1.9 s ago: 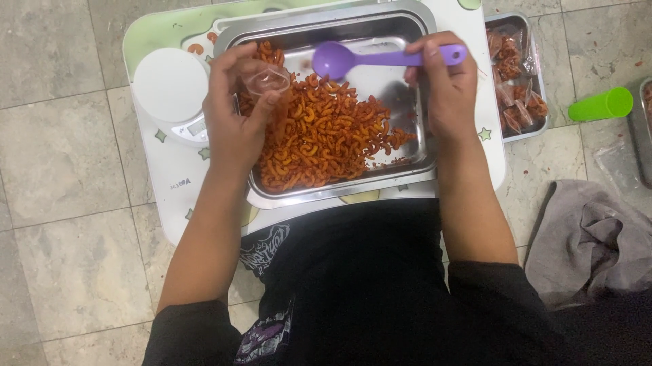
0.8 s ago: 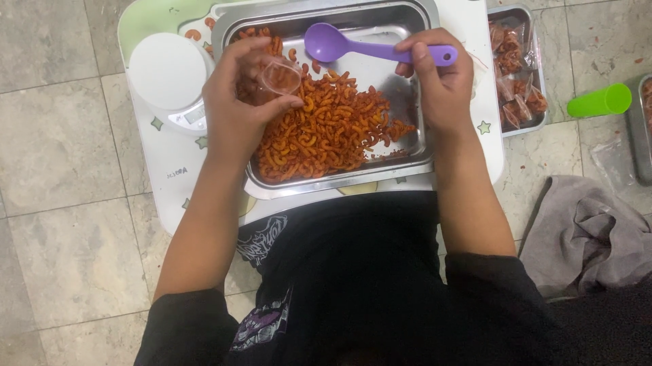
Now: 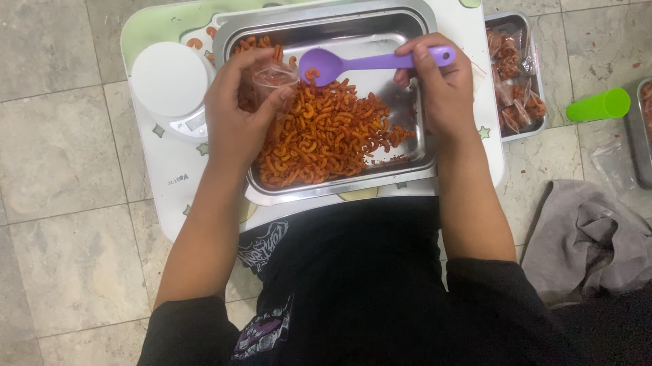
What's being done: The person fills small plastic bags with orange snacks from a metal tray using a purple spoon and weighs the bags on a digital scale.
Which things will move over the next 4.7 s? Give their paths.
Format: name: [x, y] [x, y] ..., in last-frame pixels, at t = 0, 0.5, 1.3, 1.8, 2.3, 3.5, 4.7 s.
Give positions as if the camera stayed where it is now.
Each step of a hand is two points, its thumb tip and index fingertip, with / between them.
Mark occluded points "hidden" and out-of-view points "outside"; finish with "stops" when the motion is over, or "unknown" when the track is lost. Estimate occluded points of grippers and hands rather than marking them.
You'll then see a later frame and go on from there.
purple plastic spoon: [367, 63] [357, 54] [363, 60] [341, 52] [372, 47] [373, 47] [379, 48]
left hand: [290, 86]/[272, 54] [299, 91]/[265, 46] [295, 85]/[272, 47] [295, 82]/[270, 47] [293, 78]/[268, 44] [292, 85]/[262, 43] [301, 95]/[268, 47]
right hand: [415, 46]/[399, 55] [432, 64]/[415, 59] [411, 46]/[399, 54] [383, 70]/[370, 65] [435, 40]/[417, 45] [444, 43]/[424, 47] [448, 38]/[429, 46]

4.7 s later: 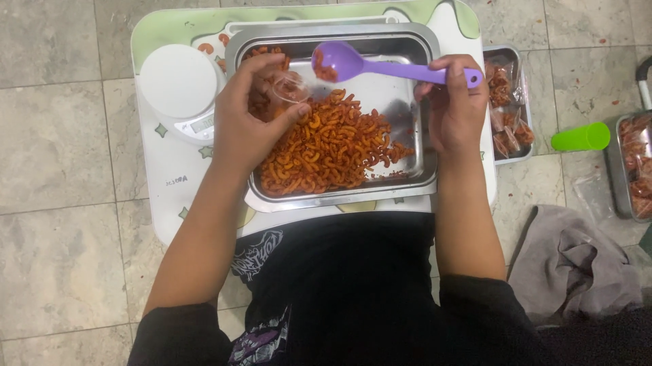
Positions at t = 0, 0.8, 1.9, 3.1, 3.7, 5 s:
purple plastic spoon: [387, 68] [365, 75] [386, 59] [370, 71] [375, 79] [368, 86]
left hand: [311, 107]/[283, 58] [308, 104]/[280, 56] [309, 104]/[283, 59] [287, 83]/[266, 51] [290, 84]/[274, 56] [300, 92]/[282, 58]
right hand: [453, 64]/[435, 70] [441, 86]/[421, 86] [461, 73]/[438, 72] [414, 71]/[400, 73] [437, 67]/[415, 73] [415, 76]/[397, 80]

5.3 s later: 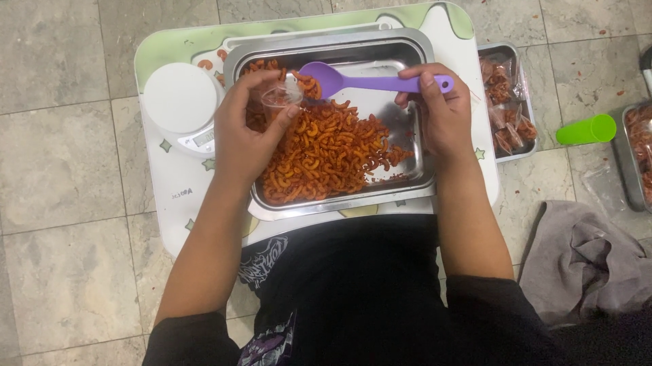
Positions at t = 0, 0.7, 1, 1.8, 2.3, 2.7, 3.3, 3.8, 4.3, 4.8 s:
purple plastic spoon: [367, 83] [371, 74] [371, 75] [370, 83] [371, 81] [374, 81] [373, 80] [360, 80] stops
left hand: [296, 105]/[279, 74] [296, 105]/[277, 72] [298, 106]/[274, 70] [298, 109]/[283, 82] [297, 109]/[281, 79] [299, 108]/[271, 66] [299, 108]/[271, 66] [302, 108]/[273, 66] [300, 106]/[273, 67] [298, 104]/[271, 88]
right hand: [423, 73]/[403, 78] [434, 71]/[413, 72] [437, 72]/[416, 71] [433, 74]/[413, 75] [437, 72]/[416, 75] [440, 70]/[418, 75] [443, 72]/[419, 75] [430, 89]/[410, 84] [423, 99]/[404, 92] [426, 92]/[407, 85]

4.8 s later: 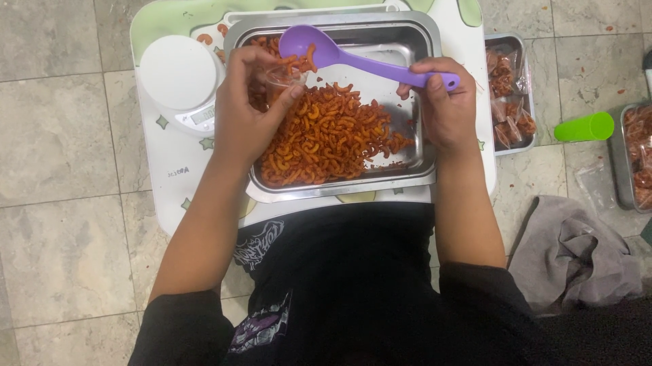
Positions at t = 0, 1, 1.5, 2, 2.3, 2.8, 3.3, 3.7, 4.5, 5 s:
purple plastic spoon: [361, 63] [365, 75] [371, 57] [369, 53] [361, 57] [353, 80] [374, 51] [358, 63] [378, 88] [376, 67]
small clear plastic snack bag: [278, 82] [276, 79] [279, 80] [279, 78] [279, 79] [263, 70] [276, 76] [278, 78] [271, 74] [265, 71]
left hand: [302, 84]/[274, 65] [298, 82]/[276, 49] [302, 85]/[275, 46] [301, 86]/[263, 37] [302, 87]/[264, 38] [280, 69]/[251, 39] [299, 84]/[266, 41] [302, 86]/[266, 38] [293, 78]/[261, 38] [284, 67]/[253, 36]
right hand: [432, 78]/[413, 70] [415, 65]/[397, 69] [445, 74]/[426, 67] [443, 77]/[426, 67] [432, 87]/[415, 74] [399, 80]/[384, 81] [443, 61]/[423, 55] [432, 82]/[409, 72] [449, 66]/[425, 80] [437, 57]/[414, 65]

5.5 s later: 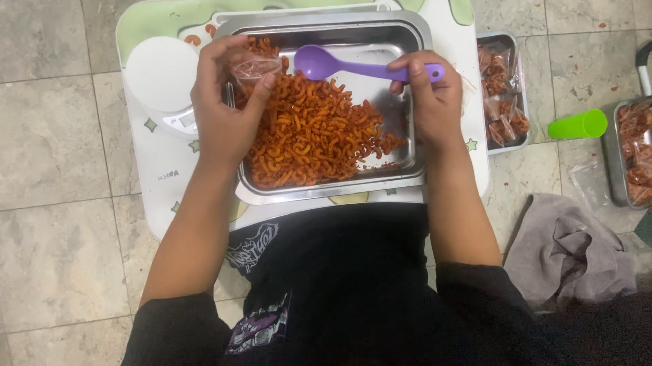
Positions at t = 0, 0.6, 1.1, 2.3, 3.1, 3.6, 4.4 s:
purple plastic spoon: [360, 69] [362, 67] [371, 47] [365, 57] [338, 76] [365, 42] [374, 47]
small clear plastic snack bag: [255, 74] [255, 76] [267, 82] [248, 79] [253, 77] [263, 78] [146, 80]
left hand: [272, 74]/[244, 40] [274, 77]/[247, 44] [293, 92]/[257, 45] [262, 71]/[247, 53] [273, 76]/[245, 41] [285, 87]/[248, 41] [142, 44]/[108, 21]
right hand: [412, 61]/[392, 69] [421, 53]/[399, 63] [453, 63]/[428, 58] [415, 54]/[399, 62] [384, 81]/[368, 78] [436, 66]/[415, 61] [440, 50]/[420, 49]

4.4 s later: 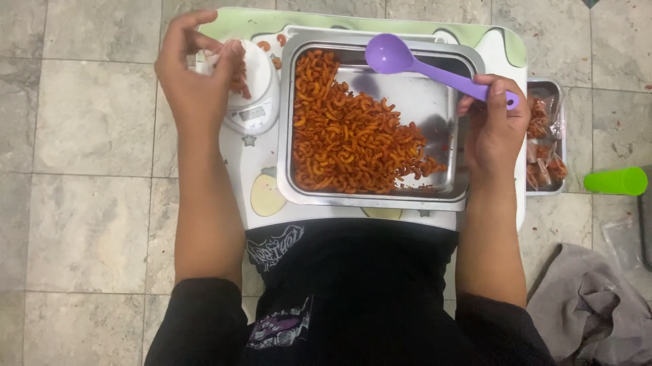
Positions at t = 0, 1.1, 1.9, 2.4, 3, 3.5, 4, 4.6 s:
small clear plastic snack bag: [230, 71] [232, 68] [260, 53] [287, 67] [301, 83] [304, 82] [305, 84] [244, 58]
left hand: [234, 40]/[214, 17] [219, 30]/[200, 18] [268, 54]/[261, 54] [300, 54]/[298, 56] [306, 63]/[311, 64] [315, 74]/[315, 67] [328, 85]/[316, 66] [256, 36]/[240, 32]

